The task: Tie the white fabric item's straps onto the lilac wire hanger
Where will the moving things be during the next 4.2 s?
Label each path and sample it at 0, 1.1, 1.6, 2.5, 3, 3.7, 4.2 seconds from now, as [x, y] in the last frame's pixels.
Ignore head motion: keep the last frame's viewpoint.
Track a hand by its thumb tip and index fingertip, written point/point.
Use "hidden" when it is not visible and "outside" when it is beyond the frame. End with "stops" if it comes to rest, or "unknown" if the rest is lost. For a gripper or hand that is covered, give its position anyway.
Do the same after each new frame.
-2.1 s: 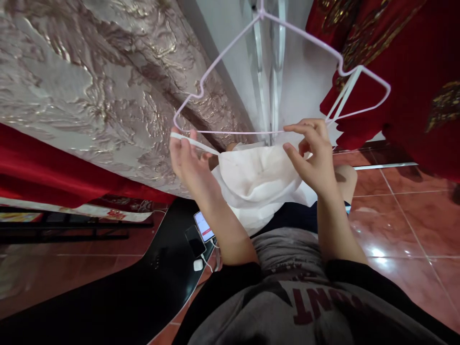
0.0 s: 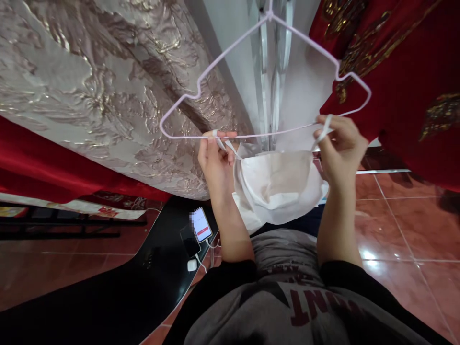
white fabric garment with straps: [277, 184] [259, 183] [269, 184] [286, 179] [272, 182] [267, 179] [270, 182]
left hand: [212, 131]/[223, 138] [172, 113]/[163, 101] [194, 103]/[203, 96] [213, 117]/[212, 130] [216, 125]/[212, 130] [109, 107]/[139, 103] [195, 124]/[211, 134]
right hand: [320, 129]/[321, 122] [312, 130]/[307, 132] [300, 136]/[303, 132] [345, 94]/[354, 91] [300, 140]/[301, 123] [296, 139]/[294, 131] [309, 139]/[305, 123]

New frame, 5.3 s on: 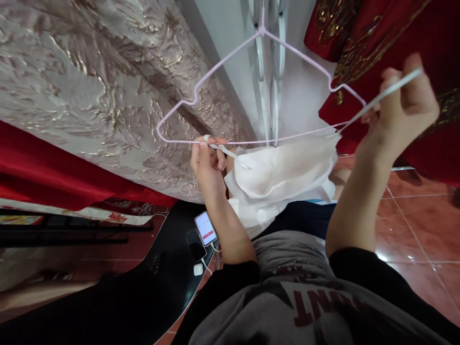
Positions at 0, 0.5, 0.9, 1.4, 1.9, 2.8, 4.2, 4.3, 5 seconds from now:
lilac wire hanger: [263, 92] [264, 91] [268, 92] [266, 94] [267, 91] [267, 91] [263, 92] [253, 93] [263, 94]
white fabric garment with straps: [282, 178] [272, 186] [259, 184] [263, 185] [268, 183] [268, 185] [265, 187] [265, 186] [275, 184]
left hand: [205, 135]/[214, 146] [204, 146]/[203, 144] [169, 151]/[170, 160] [181, 106]/[181, 95] [188, 127]/[202, 129] [204, 133]/[216, 144] [198, 139]/[204, 134] [196, 139]/[211, 136] [203, 134]/[216, 145]
right hand: [380, 88]/[400, 65] [306, 135]/[305, 132] [311, 134]/[314, 132] [299, 140]/[305, 135] [300, 142]/[304, 135] [336, 108]/[347, 102] [292, 144]/[289, 140] [290, 146]/[287, 140] [336, 90]/[349, 65]

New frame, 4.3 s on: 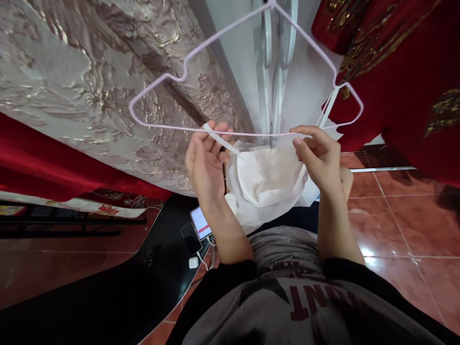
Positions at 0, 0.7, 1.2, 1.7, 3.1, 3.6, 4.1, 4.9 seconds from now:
lilac wire hanger: [260, 79] [270, 82] [280, 79] [281, 79] [283, 81] [279, 78] [287, 78] [274, 78]
white fabric garment with straps: [267, 180] [278, 179] [284, 184] [260, 185] [293, 174] [270, 178] [269, 182] [276, 180]
left hand: [196, 128]/[212, 125] [203, 123]/[217, 136] [216, 123]/[228, 135] [162, 141]/[157, 139] [200, 121]/[213, 131] [206, 123]/[219, 130] [217, 134]/[222, 153] [200, 123]/[209, 126]
right hand: [295, 140]/[292, 134] [350, 79]/[368, 50] [319, 135]/[330, 112] [314, 133]/[316, 132] [403, 98]/[405, 81] [331, 121]/[332, 99] [290, 141]/[291, 131] [326, 140]/[338, 121]

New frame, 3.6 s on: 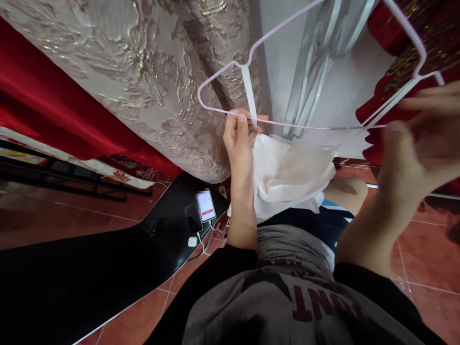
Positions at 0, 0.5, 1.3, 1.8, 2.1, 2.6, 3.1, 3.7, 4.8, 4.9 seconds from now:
lilac wire hanger: [332, 69] [346, 68] [332, 66] [335, 71] [335, 70] [345, 67] [337, 70] [339, 74] [330, 72] [329, 75]
white fabric garment with straps: [292, 174] [296, 178] [303, 177] [306, 180] [312, 179] [315, 181] [285, 180] [292, 180] [299, 179] [293, 178]
left hand: [240, 105]/[249, 116] [253, 118]/[253, 140] [239, 103]/[245, 109] [245, 106]/[247, 111] [243, 103]/[246, 112] [251, 106]/[252, 112] [194, 115]/[187, 103] [220, 63]/[226, 72] [239, 109]/[238, 117] [240, 109]/[240, 118]
right hand: [384, 124]/[391, 101] [325, 140]/[327, 130] [366, 146]/[385, 127] [369, 134]/[368, 129] [428, 96]/[446, 63] [366, 123]/[370, 106] [367, 128]/[344, 133] [345, 133]/[341, 136] [406, 97]/[451, 52] [418, 118]/[455, 74]

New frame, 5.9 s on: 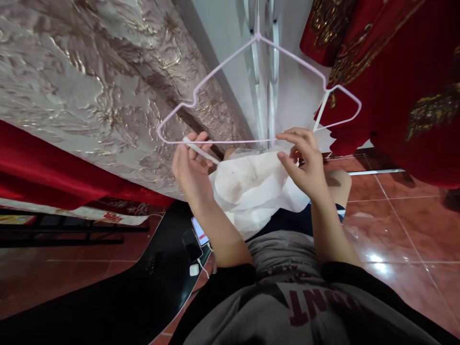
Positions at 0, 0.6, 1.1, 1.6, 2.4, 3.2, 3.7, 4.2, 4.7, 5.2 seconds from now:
lilac wire hanger: [260, 96] [258, 96] [266, 97] [272, 95] [265, 93] [261, 95] [266, 95] [274, 95] [277, 92] [268, 95]
white fabric garment with straps: [256, 188] [264, 186] [282, 181] [263, 188] [250, 188] [267, 185] [263, 184] [267, 185] [261, 185] [258, 186]
left hand: [182, 139]/[194, 136] [198, 135]/[204, 142] [200, 136]/[208, 144] [190, 156]/[186, 149] [188, 113]/[186, 107] [197, 136]/[199, 138] [192, 133]/[197, 139] [195, 134]/[200, 138] [221, 145]/[228, 148] [142, 125]/[160, 115]
right hand: [281, 154]/[277, 140] [300, 142]/[301, 145] [380, 106]/[416, 80] [295, 144]/[293, 136] [274, 164]/[281, 132] [329, 140]/[365, 110] [303, 114]/[318, 99] unknown

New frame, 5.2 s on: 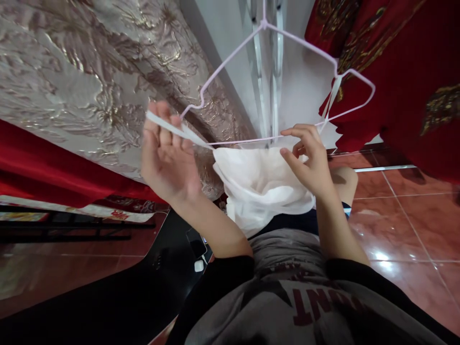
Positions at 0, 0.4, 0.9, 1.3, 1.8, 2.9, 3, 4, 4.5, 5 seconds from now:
lilac wire hanger: [270, 88] [254, 90] [259, 89] [266, 88] [272, 86] [273, 89] [277, 86] [268, 89] [273, 87] [277, 86]
white fabric garment with straps: [260, 184] [258, 186] [270, 184] [281, 181] [262, 185] [261, 186] [262, 184] [277, 179] [277, 179] [270, 182]
left hand: [139, 124]/[157, 112] [198, 137]/[206, 136] [204, 130]/[213, 138] [210, 130]/[219, 139] [185, 159]/[181, 153] [189, 110]/[188, 103] [199, 123]/[191, 122] [207, 131]/[214, 139] [211, 131]/[217, 141] [214, 132]/[221, 141]
right hand: [282, 150]/[280, 136] [273, 157]/[270, 141] [320, 117]/[307, 113] [383, 86]/[386, 78] [287, 141]/[290, 134] [281, 151]/[287, 142] [282, 148]/[291, 141] [325, 98]/[331, 86] [333, 99]/[340, 91] [284, 151]/[283, 126]

